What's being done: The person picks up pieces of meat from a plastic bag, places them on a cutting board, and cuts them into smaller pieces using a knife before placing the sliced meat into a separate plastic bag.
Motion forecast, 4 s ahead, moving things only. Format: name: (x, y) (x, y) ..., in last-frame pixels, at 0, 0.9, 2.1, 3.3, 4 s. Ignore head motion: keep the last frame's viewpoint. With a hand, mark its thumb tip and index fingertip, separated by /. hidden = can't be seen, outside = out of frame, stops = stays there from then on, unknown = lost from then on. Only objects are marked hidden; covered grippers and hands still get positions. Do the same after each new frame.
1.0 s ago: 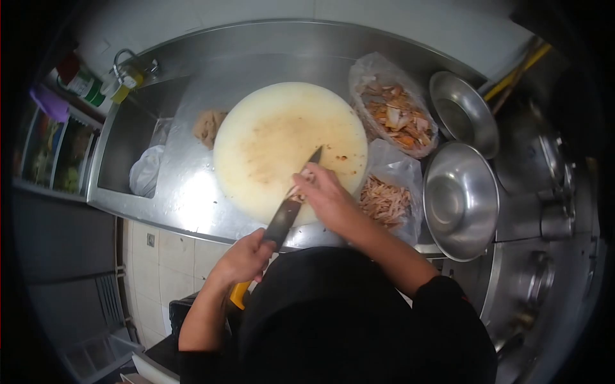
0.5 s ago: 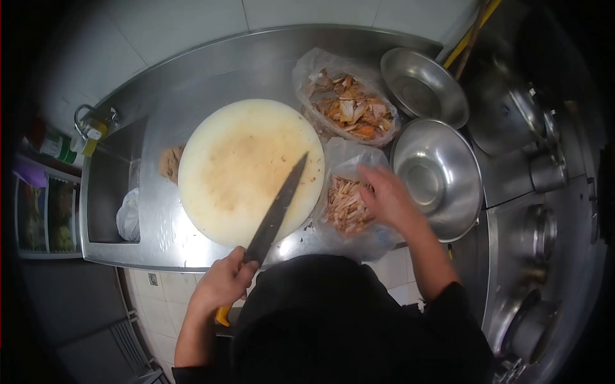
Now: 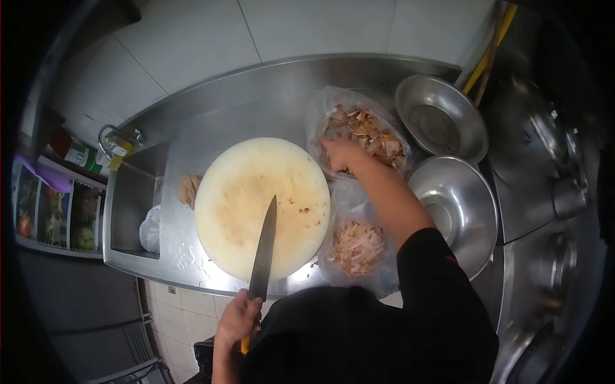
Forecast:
large knife with yellow handle: (259, 276) (262, 277) (239, 246) (237, 235) (230, 225)
left hand: (259, 299)/(255, 305) (264, 298)/(259, 304) (245, 289)/(236, 272) (242, 275)/(230, 254) (321, 244)/(328, 216)
right hand: (334, 161)/(326, 144) (356, 145)/(362, 124) (360, 121)/(363, 118) (374, 138)/(370, 129) (374, 304)/(380, 295)

